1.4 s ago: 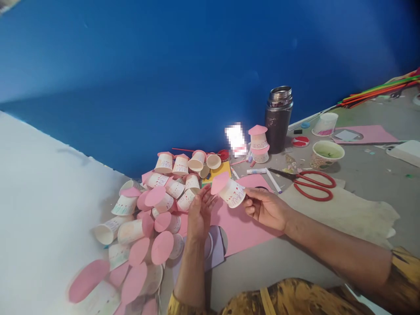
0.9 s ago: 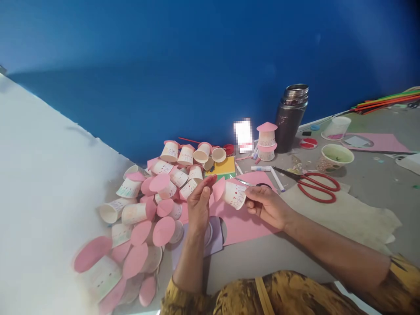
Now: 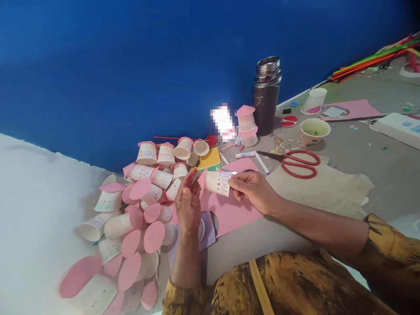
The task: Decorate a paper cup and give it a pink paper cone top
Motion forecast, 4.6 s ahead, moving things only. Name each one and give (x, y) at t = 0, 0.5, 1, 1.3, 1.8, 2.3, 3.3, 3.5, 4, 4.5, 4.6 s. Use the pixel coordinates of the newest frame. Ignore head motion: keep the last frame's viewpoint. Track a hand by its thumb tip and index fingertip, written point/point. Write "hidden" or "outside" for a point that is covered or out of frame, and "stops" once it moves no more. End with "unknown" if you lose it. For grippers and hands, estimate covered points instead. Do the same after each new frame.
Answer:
decorated paper cup with pink cone top: (216, 182) (219, 184) (217, 186) (215, 187) (216, 189) (218, 191) (218, 192) (217, 188) (220, 191) (223, 172) (226, 177)
left hand: (186, 186)/(192, 173) (201, 184)/(210, 174) (199, 183)/(206, 175) (196, 184)/(203, 175) (197, 185)/(206, 180) (200, 185)/(209, 185) (199, 186)/(210, 185) (197, 186)/(201, 177) (203, 191)/(205, 180) (204, 193)/(203, 175) (208, 193)/(205, 176)
right hand: (226, 180)/(232, 192) (227, 189)/(235, 200) (228, 197)/(233, 202) (227, 199)/(230, 206) (222, 200)/(222, 205) (223, 200)/(230, 207) (223, 199)/(225, 205) (224, 190)/(222, 196) (226, 184)/(233, 191) (235, 165)/(235, 171) (234, 165)/(235, 173)

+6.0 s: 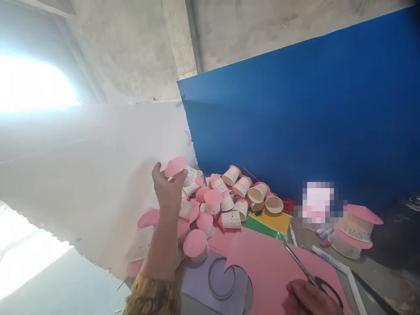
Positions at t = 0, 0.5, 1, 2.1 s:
decorated paper cup with pink cone top: (177, 170) (219, 192) (242, 212) (233, 222)
left hand: (187, 169)/(161, 161) (212, 185)/(214, 180) (241, 217)/(224, 182) (240, 224)/(225, 202)

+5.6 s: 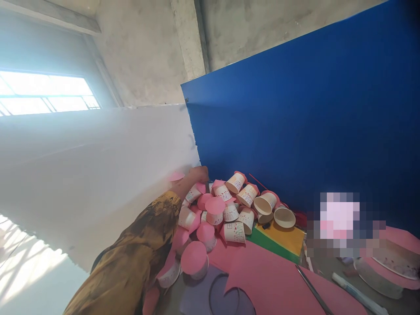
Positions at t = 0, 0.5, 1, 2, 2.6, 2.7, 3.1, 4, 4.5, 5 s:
plain white paper cup: hidden hidden (262, 204) outside (291, 289) (284, 284) (264, 261) outside (283, 291) (280, 286)
white marker with orange tip: (309, 262) (309, 262) (309, 262) (309, 262) (309, 262) (309, 262) (309, 262) (308, 242) (342, 280) outside
left hand: (210, 180)/(208, 176) (207, 171)/(203, 167) (247, 200)/(245, 201) outside/(316, 304) (282, 273)/(289, 269) (275, 264)/(284, 265) (261, 250)/(273, 250) outside (278, 270)/(295, 285) (273, 265)/(293, 275)

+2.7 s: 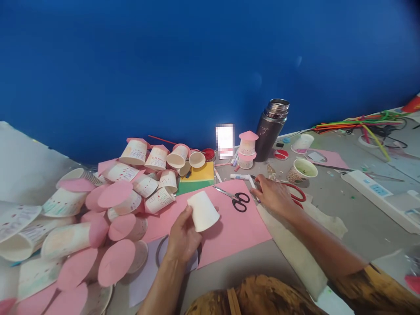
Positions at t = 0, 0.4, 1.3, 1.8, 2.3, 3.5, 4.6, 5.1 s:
plain white paper cup: (203, 212) (187, 208) (215, 230) (204, 215) (202, 214) (206, 214) stops
white marker with orange tip: (218, 176) (218, 176) (214, 171) (226, 183) (240, 205) (230, 223) stops
left hand: (192, 205)/(201, 199) (180, 204)/(192, 195) (215, 227)/(223, 217) (197, 207)/(210, 205) (193, 206)/(208, 200) (198, 205)/(209, 202) stops
right hand: (253, 189)/(256, 184) (251, 183)/(255, 186) (219, 178)/(218, 172) (230, 175)/(224, 166) (231, 210)/(228, 209) (223, 225)/(221, 224) (223, 228)/(222, 228) (224, 225)/(221, 225)

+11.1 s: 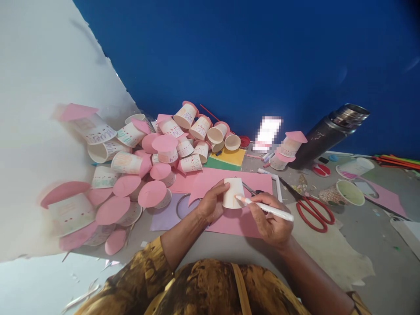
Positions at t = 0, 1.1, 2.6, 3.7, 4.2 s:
white marker with orange tip: (265, 207) (275, 203) (275, 205) (264, 210) (268, 208)
right hand: (252, 202)/(250, 202) (259, 198)/(257, 199) (262, 201)/(260, 204) (252, 207)/(249, 210) (255, 203)/(252, 204)

